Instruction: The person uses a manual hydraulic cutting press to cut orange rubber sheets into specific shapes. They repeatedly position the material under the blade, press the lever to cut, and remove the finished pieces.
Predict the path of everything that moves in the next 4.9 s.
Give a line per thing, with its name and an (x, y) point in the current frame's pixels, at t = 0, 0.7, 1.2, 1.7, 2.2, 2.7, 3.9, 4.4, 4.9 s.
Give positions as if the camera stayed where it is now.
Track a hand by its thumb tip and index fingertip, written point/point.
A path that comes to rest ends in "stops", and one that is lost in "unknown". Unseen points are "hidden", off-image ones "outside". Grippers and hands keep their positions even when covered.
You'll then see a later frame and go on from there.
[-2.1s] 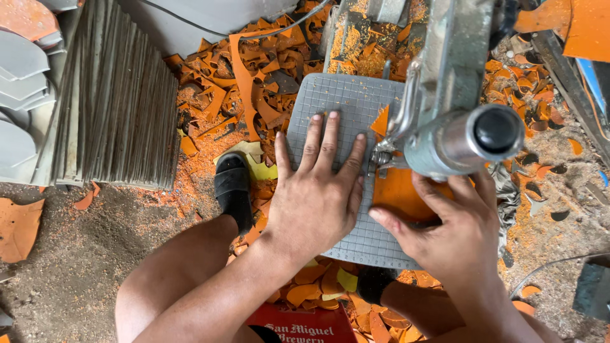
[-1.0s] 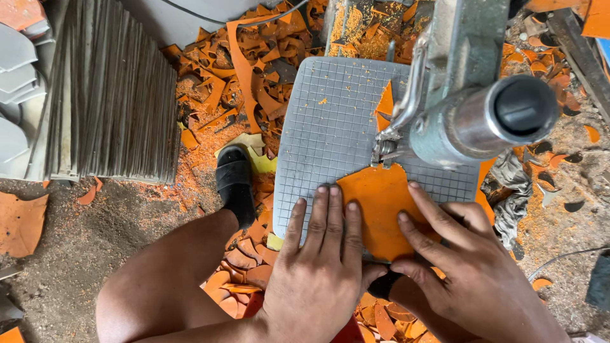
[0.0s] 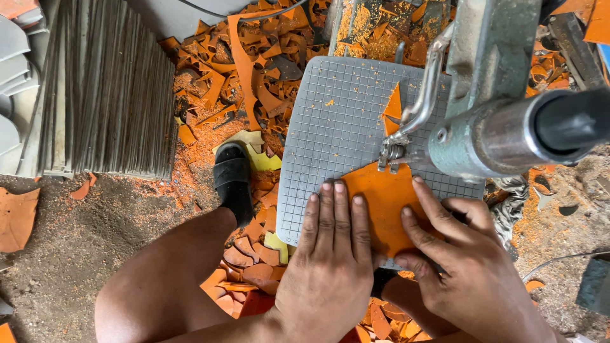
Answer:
orange rubber sheet piece: (386, 205) (386, 195) (386, 184) (393, 177) (398, 163) (405, 150) (402, 139) (406, 142) (413, 141)
left hand: (378, 251)/(350, 201) (387, 240)/(355, 173) (384, 225)/(357, 156) (377, 209)/(362, 136) (376, 194)/(377, 118) (369, 178)/(383, 102) (392, 240)/(363, 179) (389, 221)/(363, 167) (371, 200)/(369, 149)
right hand: (404, 263)/(405, 220) (404, 248)/(402, 206) (395, 235)/(398, 197) (390, 222)/(412, 185) (383, 207)/(426, 173) (375, 196)/(410, 171) (430, 214)/(429, 175) (414, 216)/(427, 164) (397, 202)/(435, 135)

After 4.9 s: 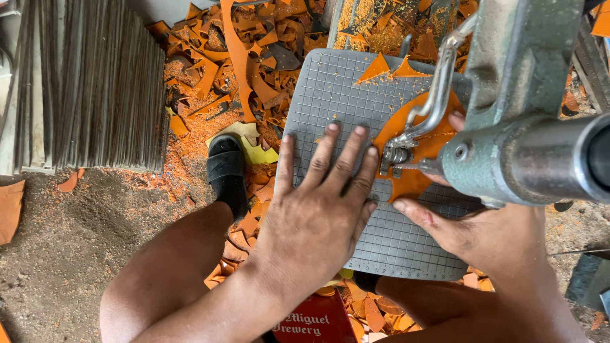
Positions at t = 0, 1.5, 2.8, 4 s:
orange rubber sheet piece: (417, 143) (426, 182) (421, 137) (368, 150)
left hand: (372, 204)/(370, 150) (375, 262)/(366, 196) (349, 203)/(368, 155) (344, 201)/(348, 165)
right hand: (399, 207)/(441, 137) (401, 203)/(439, 165) (409, 182)/(441, 142) (398, 225)/(411, 198)

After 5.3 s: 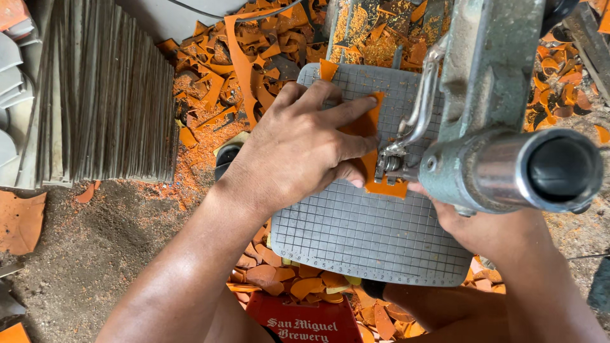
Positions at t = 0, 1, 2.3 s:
orange rubber sheet piece: (368, 143) (345, 138) (361, 220)
left hand: (355, 189)/(372, 150) (364, 188)/(361, 147) (342, 239)/(348, 203)
right hand: (420, 187)/(434, 169) (428, 129)/(427, 108) (435, 240)/(433, 204)

